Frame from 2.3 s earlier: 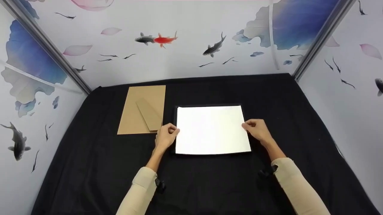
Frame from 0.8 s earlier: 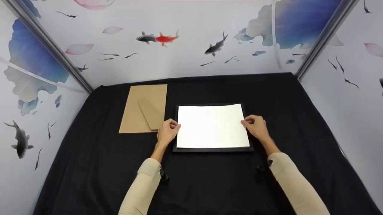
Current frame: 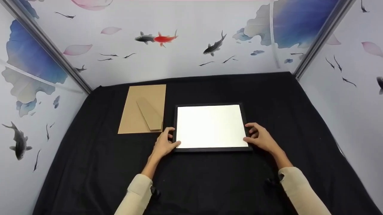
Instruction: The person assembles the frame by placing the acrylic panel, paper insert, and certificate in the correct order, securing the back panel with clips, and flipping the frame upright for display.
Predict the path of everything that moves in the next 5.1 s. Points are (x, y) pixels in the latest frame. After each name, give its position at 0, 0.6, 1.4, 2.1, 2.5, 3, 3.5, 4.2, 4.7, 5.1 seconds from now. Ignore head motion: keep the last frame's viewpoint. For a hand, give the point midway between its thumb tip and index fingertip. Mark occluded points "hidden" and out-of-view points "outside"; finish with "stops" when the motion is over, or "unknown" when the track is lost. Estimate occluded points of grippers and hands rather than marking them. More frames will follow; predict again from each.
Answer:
brown back panel with stand: (143, 108) (143, 108) (143, 108) (143, 109) (142, 109) (142, 108) (143, 108) (146, 105) (153, 95) (155, 88)
left hand: (180, 136) (178, 135) (158, 123) (157, 123) (157, 124) (155, 122) (152, 119) (153, 123) (153, 122) (157, 119)

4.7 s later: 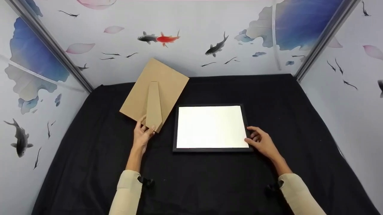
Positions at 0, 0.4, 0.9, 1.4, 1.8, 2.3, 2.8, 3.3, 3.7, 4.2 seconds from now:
brown back panel with stand: (154, 94) (157, 87) (166, 65) (190, 65) (205, 65) (211, 67) (215, 70) (222, 73) (227, 75) (229, 80)
left hand: (154, 122) (158, 119) (169, 112) (189, 118) (201, 120) (206, 123) (208, 124) (208, 124) (195, 122) (196, 115)
right hand: (248, 134) (250, 134) (250, 123) (243, 116) (241, 107) (247, 88) (260, 70) (265, 72) (270, 76) (272, 86)

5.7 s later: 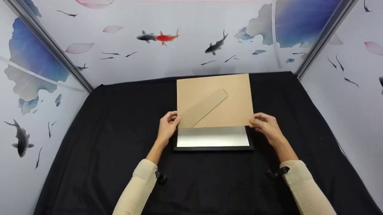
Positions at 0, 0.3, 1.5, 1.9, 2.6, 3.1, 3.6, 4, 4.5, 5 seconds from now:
brown back panel with stand: (215, 102) (214, 113) (214, 125) stops
left hand: (184, 116) (183, 125) (183, 136) stops
right hand: (252, 120) (251, 130) (251, 137) (249, 138) (248, 136) (249, 137) (249, 137) (249, 137) (241, 138) (234, 141)

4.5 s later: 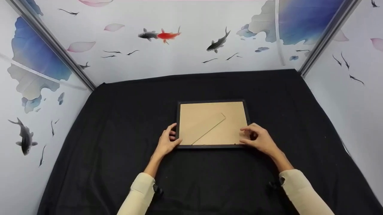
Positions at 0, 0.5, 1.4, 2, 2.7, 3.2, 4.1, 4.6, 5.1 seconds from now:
right hand: (243, 137) (236, 140) (235, 138) (235, 137) (234, 135) (236, 133) (251, 134) stops

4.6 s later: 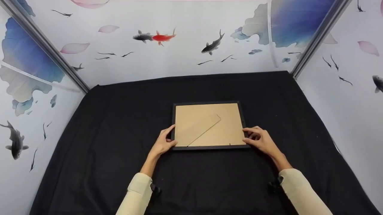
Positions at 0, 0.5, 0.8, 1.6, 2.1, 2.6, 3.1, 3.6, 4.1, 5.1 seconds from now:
left hand: (179, 134) (179, 135) (179, 134) (179, 134) (179, 134) (180, 135) (180, 138) (181, 137) (184, 128) (186, 141)
right hand: (245, 135) (245, 136) (244, 136) (243, 135) (240, 132) (227, 136) (227, 136) (218, 132) (197, 132) (197, 128)

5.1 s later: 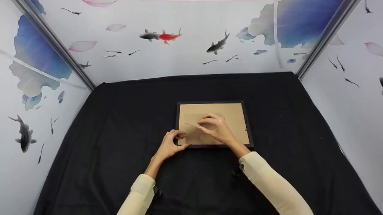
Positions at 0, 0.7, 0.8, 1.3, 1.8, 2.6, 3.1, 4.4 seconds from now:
right hand: (201, 126) (202, 125) (203, 124) (212, 115) (215, 112) (215, 111) (215, 111) (203, 124)

